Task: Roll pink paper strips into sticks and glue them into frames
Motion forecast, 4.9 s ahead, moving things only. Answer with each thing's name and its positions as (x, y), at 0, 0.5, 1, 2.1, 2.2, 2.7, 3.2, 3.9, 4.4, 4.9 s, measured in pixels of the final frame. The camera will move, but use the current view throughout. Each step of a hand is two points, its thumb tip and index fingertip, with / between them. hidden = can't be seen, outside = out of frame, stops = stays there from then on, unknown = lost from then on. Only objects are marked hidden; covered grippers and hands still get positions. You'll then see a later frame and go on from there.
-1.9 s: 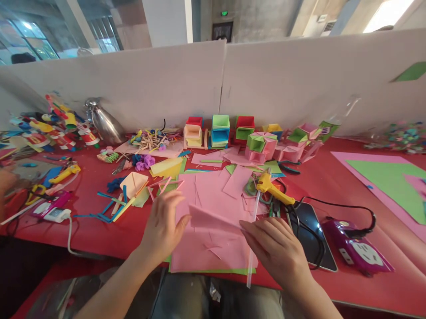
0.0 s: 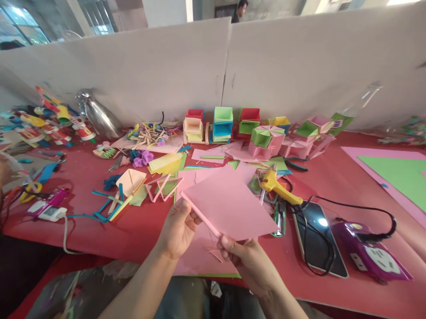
pink paper sheet: (227, 206) (225, 206) (224, 197) (209, 175) (210, 176) (228, 203) (228, 216) (226, 218) (225, 224) (220, 205)
left hand: (190, 200)/(198, 197) (183, 194)/(185, 200) (200, 195)/(203, 198) (195, 174)/(193, 176) (197, 174)/(195, 178) (210, 186)/(210, 183) (219, 196)/(218, 198) (216, 187)/(213, 197) (214, 186)/(207, 198) (198, 175)/(194, 187)
right hand: (221, 238)/(220, 238) (218, 242)/(217, 244) (212, 226)/(207, 234) (264, 190)/(261, 195) (254, 188)/(252, 192) (231, 181)/(235, 169) (222, 186)/(221, 189) (221, 186)/(217, 190) (217, 190)/(216, 194) (227, 182)/(228, 185)

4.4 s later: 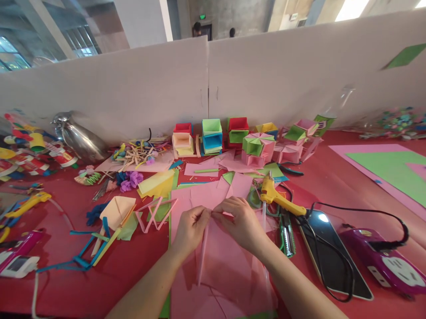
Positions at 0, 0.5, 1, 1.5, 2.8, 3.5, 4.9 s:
pink paper sheet: (228, 255) (219, 230) (214, 236) (219, 229) (217, 224) (212, 210) (231, 189)
rolled pink paper strip: hidden hidden hidden hidden hidden (185, 206) (183, 195)
left hand: (210, 209)/(204, 224) (192, 197)/(188, 212) (189, 194)/(193, 206) (193, 195)/(190, 209) (195, 202)/(196, 207) (189, 202)/(188, 204) (194, 202)/(194, 203)
right hand: (214, 213)/(214, 217) (224, 202)/(225, 204) (225, 211)/(216, 215) (221, 204)/(220, 208) (223, 206)/(218, 207) (221, 205)/(220, 209) (240, 191)/(237, 194)

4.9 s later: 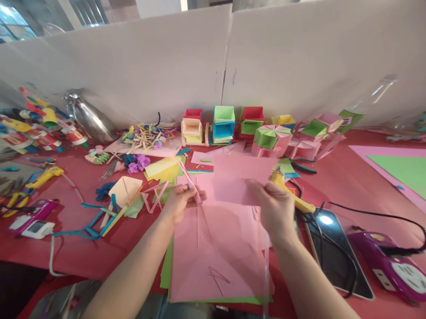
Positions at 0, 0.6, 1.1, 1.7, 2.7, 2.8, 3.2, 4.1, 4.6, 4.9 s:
pink paper sheet: (241, 179) (230, 195) stops
rolled pink paper strip: (190, 182) (222, 209) (221, 201) (218, 200) (214, 242) (213, 240) (214, 230) stops
left hand: (201, 189)/(201, 190) (226, 215)/(230, 214) (225, 208)/(222, 208) (213, 201)/(211, 209) (207, 258)/(211, 246) (206, 255)/(212, 242) (202, 241)/(208, 228) (198, 236)/(205, 235) (200, 240)/(207, 235) (201, 236)/(202, 238)
right hand: (250, 182)/(246, 185) (223, 195)/(222, 193) (224, 195)/(225, 197) (226, 201)/(225, 190) (225, 245)/(227, 250) (225, 245)/(226, 248) (225, 246)/(225, 233) (224, 233)/(225, 235) (223, 240)/(217, 239) (223, 236)/(220, 238)

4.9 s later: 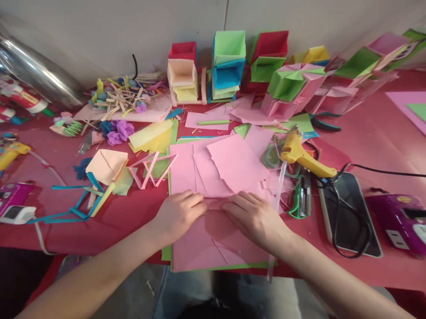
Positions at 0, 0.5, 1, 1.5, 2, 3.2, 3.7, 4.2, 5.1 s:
rolled pink paper strip: (215, 203) (216, 202) (217, 201) (217, 200) (214, 197) (210, 198) (215, 196) stops
left hand: (203, 210)/(204, 211) (202, 205)/(202, 210) (195, 204)/(204, 200) (193, 200)/(205, 201) (194, 202)/(205, 202) (183, 209)/(192, 205) (220, 256)/(219, 208) (230, 259)/(226, 209) (229, 256)/(226, 208)
right hand: (228, 209)/(225, 210) (232, 201)/(231, 204) (235, 202)/(235, 206) (229, 207)/(230, 209) (226, 201)/(225, 205) (225, 200)/(227, 203) (236, 201)/(235, 203) (238, 205)/(243, 209) (245, 206)/(244, 201)

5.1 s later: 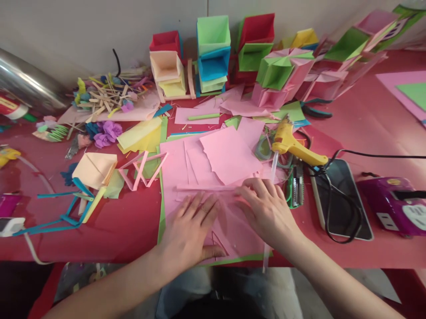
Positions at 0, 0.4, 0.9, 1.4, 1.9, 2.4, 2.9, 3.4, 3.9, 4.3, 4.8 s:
left hand: (224, 250)/(220, 203) (217, 232)/(215, 203) (203, 203)/(200, 204) (195, 194)/(197, 199) (195, 204)/(202, 200) (185, 215)/(202, 200) (198, 202)/(199, 200) (192, 194)/(197, 194) (188, 197)/(193, 197) (181, 194)/(189, 196) (186, 193)/(188, 195)
right hand: (238, 199)/(237, 195) (225, 209)/(225, 209) (222, 202)/(223, 204) (227, 196)/(227, 202) (222, 200)/(222, 202) (231, 211)/(224, 208) (225, 201)/(227, 203) (230, 193)/(229, 195) (227, 203)/(223, 204) (224, 203)/(214, 198) (224, 197)/(221, 198)

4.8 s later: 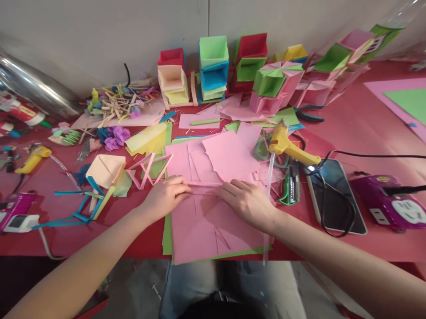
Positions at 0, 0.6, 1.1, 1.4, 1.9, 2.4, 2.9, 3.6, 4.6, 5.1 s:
rolled pink paper strip: (206, 186) (206, 186) (206, 184) (208, 186) (208, 185) (208, 184) (209, 182) (210, 179) (210, 176) (208, 174)
left hand: (190, 192)/(192, 194) (188, 191)/(194, 191) (190, 194)/(196, 191) (191, 194)/(197, 189) (192, 186)/(190, 190) (188, 188)/(192, 191) (192, 182)/(194, 186) (189, 183)/(195, 183) (195, 179)/(193, 182) (194, 175)/(194, 177)
right hand: (225, 195)/(223, 197) (225, 188)/(222, 190) (225, 194)/(223, 197) (230, 198)/(223, 195) (232, 186)/(226, 188) (231, 191)/(229, 196) (230, 184)/(225, 186) (230, 188)/(227, 191) (231, 182)/(228, 187) (229, 181)/(226, 184)

